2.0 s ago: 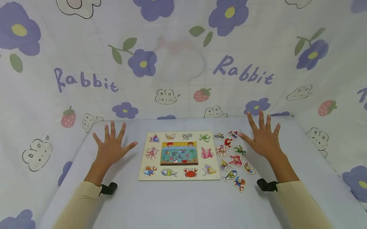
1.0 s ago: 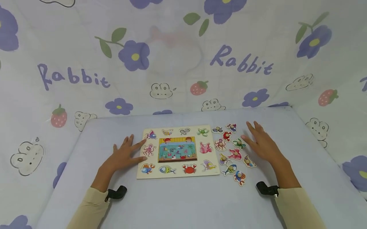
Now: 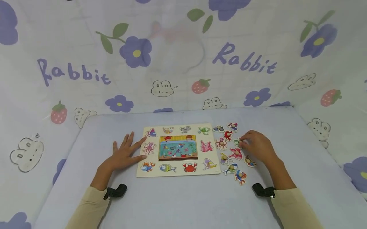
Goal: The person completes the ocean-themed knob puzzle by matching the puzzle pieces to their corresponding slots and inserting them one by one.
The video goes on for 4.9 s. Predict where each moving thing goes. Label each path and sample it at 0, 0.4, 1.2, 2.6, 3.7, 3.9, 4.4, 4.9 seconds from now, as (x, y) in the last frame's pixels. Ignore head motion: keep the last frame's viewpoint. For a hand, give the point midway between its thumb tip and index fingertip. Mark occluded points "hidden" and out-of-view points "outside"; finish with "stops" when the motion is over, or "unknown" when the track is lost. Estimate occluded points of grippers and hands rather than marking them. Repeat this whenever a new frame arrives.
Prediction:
green turtle puzzle piece: (239, 142) (239, 142) (243, 141) (243, 141) (219, 130) (215, 131) (207, 132) (203, 131)
right hand: (238, 140) (239, 140) (240, 139) (242, 140) (221, 131) (216, 131) (208, 130) (205, 129)

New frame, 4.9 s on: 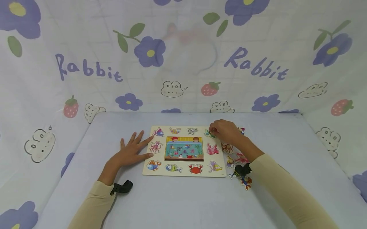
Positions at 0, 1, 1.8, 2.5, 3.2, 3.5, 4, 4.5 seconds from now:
right hand: (211, 132) (210, 131) (229, 137) (238, 151) (240, 153) (241, 153) stops

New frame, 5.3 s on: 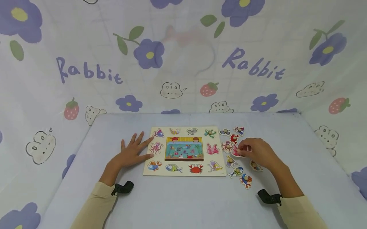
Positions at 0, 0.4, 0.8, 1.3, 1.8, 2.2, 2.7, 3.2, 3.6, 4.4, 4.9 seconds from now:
pink coral puzzle piece: (237, 151) (232, 150) (224, 150) (217, 149) (213, 149) stops
right hand: (236, 148) (230, 149) (225, 148) (217, 146) (213, 146) (211, 146) (212, 147) (212, 146) (223, 142) (248, 154) (250, 161)

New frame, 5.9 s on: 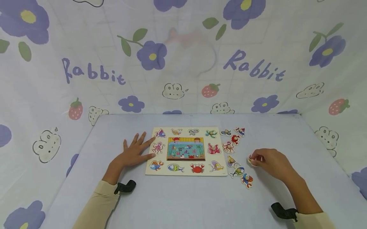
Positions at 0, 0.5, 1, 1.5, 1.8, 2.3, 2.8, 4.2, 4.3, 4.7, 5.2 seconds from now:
tan and yellow sea creature puzzle piece: (253, 161) (244, 154) (228, 146) (208, 141) (199, 140) (185, 134) (177, 132) stops
right hand: (248, 158) (239, 152) (226, 144) (207, 141) (200, 140) (188, 134) (180, 131) (179, 131) (179, 131) (180, 129) (191, 131)

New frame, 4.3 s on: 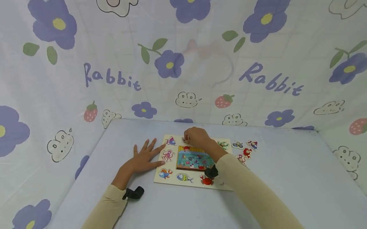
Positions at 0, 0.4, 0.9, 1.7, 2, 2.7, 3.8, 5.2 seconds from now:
right hand: (189, 139) (191, 137) (202, 139) (229, 146) (237, 146) (241, 152) (240, 156) (237, 152)

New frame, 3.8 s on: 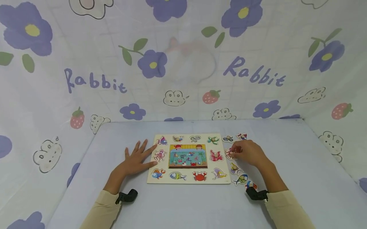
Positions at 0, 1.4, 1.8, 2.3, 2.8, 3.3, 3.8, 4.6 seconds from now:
red octopus puzzle piece: (231, 153) (229, 150) (225, 150) (217, 153) (203, 160) (189, 159) (176, 159) (163, 158)
right hand: (230, 150) (227, 146) (224, 146) (218, 150) (205, 156) (192, 155) (181, 155) (170, 153)

